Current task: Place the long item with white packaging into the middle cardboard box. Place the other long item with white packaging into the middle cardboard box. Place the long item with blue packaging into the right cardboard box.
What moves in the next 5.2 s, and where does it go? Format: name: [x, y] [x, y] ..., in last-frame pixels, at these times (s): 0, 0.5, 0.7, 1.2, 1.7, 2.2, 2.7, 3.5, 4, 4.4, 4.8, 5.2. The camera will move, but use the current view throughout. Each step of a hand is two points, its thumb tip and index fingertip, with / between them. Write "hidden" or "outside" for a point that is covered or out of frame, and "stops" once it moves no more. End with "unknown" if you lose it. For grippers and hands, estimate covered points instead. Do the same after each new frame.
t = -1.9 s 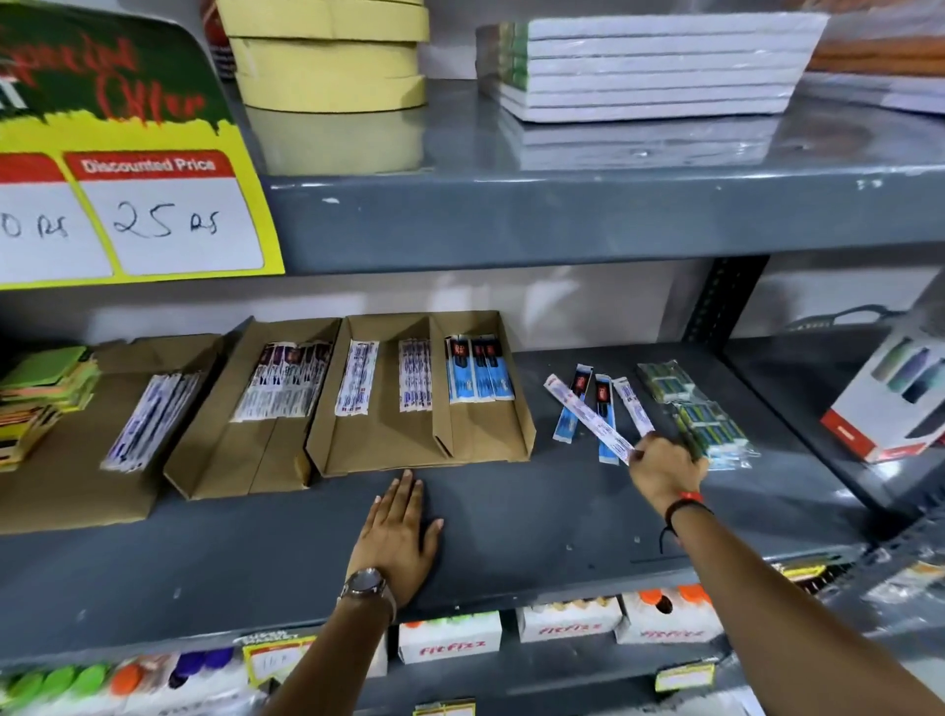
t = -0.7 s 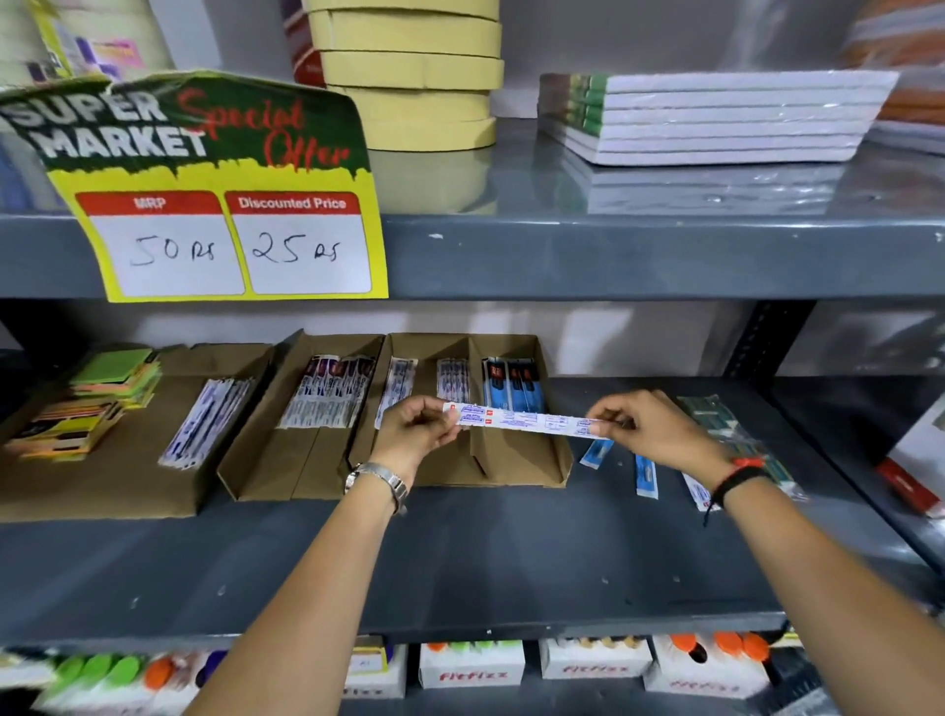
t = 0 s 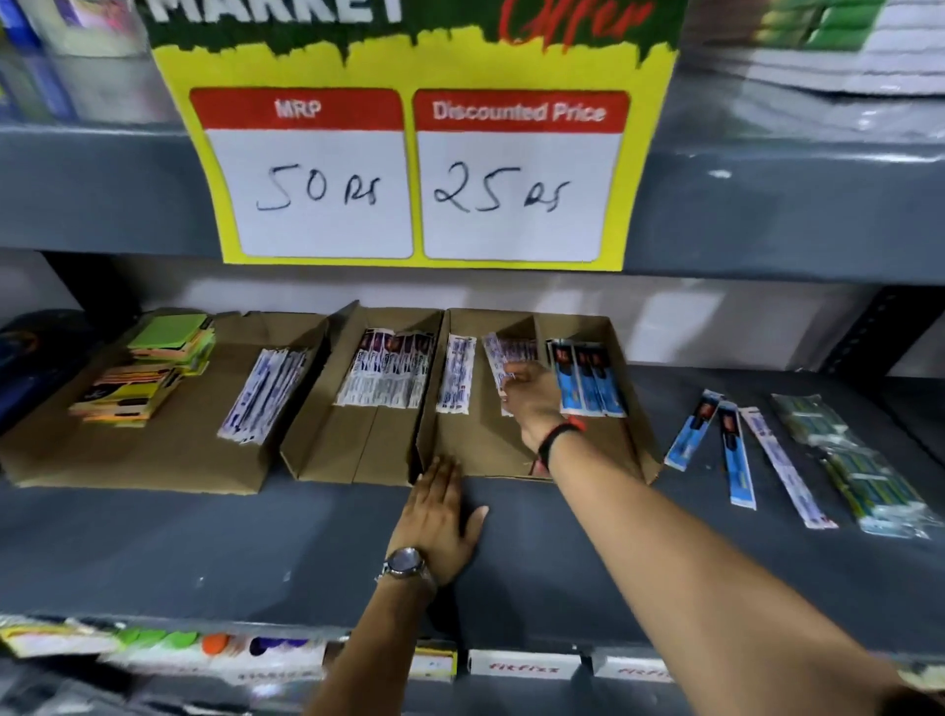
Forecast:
long white pen packet: [498, 366] [470, 378] [478, 377] stops
long white pen packet: [786, 466] [786, 466] [786, 466] [766, 434] [785, 403] [610, 407] [609, 373] [487, 372] [525, 380] stops
long blue pen packet: [692, 430] [692, 430] [692, 430] [692, 430] [692, 430] [692, 430] [692, 430] [692, 430] [692, 430] [702, 422] [667, 421] [694, 406]
left hand: [484, 498]/[456, 448] [481, 500]/[456, 450] [481, 502]/[457, 452] [482, 500]/[458, 452] [482, 497]/[460, 444] [541, 394]/[546, 383] [495, 394]/[484, 391] [495, 482]/[470, 443] [493, 485]/[476, 462] [493, 483]/[482, 450] stops
right hand: [515, 391]/[496, 368] [483, 403]/[479, 401] [513, 373]/[500, 368] [771, 478]/[780, 472] [838, 466]/[817, 442] [678, 437]/[662, 414] [666, 424]/[652, 413] [505, 402]/[496, 402] [677, 408]/[675, 423] [695, 460]/[700, 447] [702, 456]/[712, 455] [745, 448]/[740, 444]

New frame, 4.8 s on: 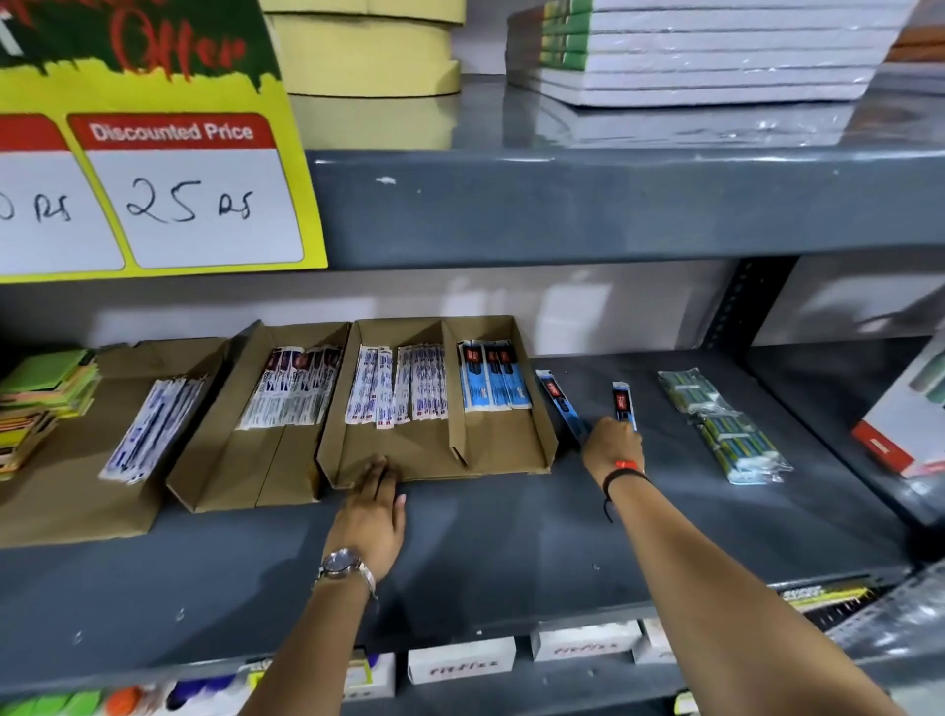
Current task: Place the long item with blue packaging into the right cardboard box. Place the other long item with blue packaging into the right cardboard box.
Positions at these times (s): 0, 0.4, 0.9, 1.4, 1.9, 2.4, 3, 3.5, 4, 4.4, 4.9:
long blue pen packet: [563, 406] [581, 389] [537, 372] [520, 369] [506, 372] stops
long blue pen packet: [626, 416] [626, 416] [626, 416] [626, 416] [626, 416] [630, 427] [570, 414] [551, 369] [494, 377] stops
left hand: [398, 490]/[391, 458] [400, 490]/[392, 453] [457, 371]/[466, 382] [442, 462]/[417, 437] [452, 488]/[428, 449] [452, 487]/[430, 451] [481, 401]/[483, 393] [430, 405]/[425, 394] [451, 500]/[430, 455] [440, 483]/[425, 444] [483, 410]/[464, 351]
right hand: [596, 435]/[607, 432] [629, 423]/[628, 419] [593, 363]/[581, 362] [551, 407]/[541, 385] [510, 384]/[499, 384] [645, 461]/[659, 443] [610, 408]/[591, 397] [599, 392]/[598, 385] [507, 392]/[504, 376] [510, 387]/[502, 366] [503, 421]/[510, 344]

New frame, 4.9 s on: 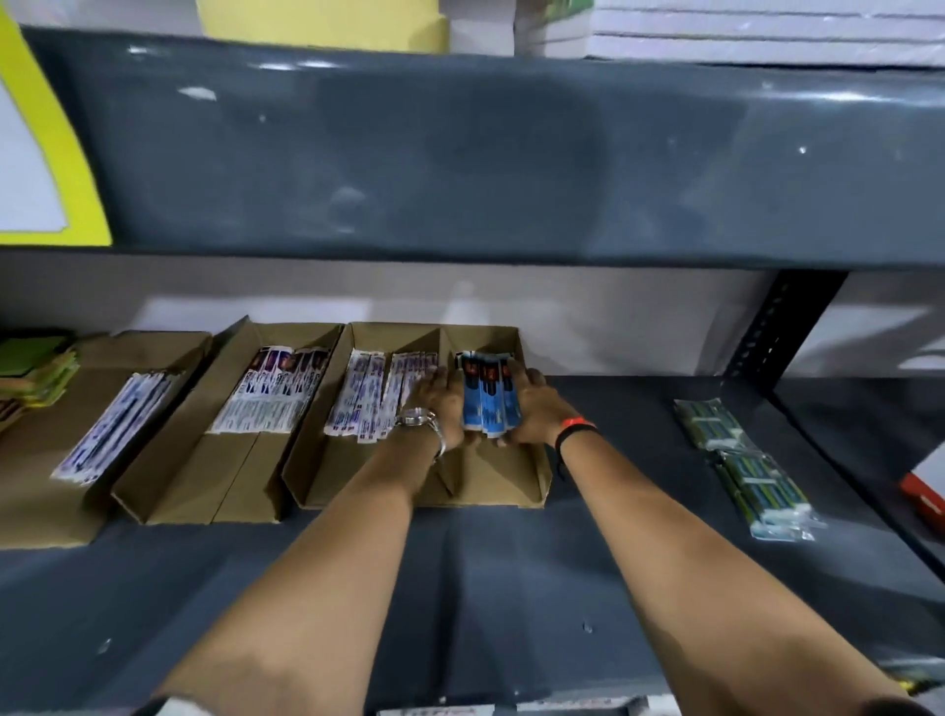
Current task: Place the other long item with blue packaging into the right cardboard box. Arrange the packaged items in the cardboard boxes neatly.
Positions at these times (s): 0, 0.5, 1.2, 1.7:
long white pen packet: [390, 396] [390, 396] [370, 395] [366, 391]
left hand: [476, 428]/[460, 362] [477, 420]/[467, 357] [370, 441]/[368, 377] [343, 426]/[356, 406]
right hand: [497, 444]/[511, 358] [494, 420]/[509, 360] [409, 407]/[410, 399] [403, 422]/[394, 415]

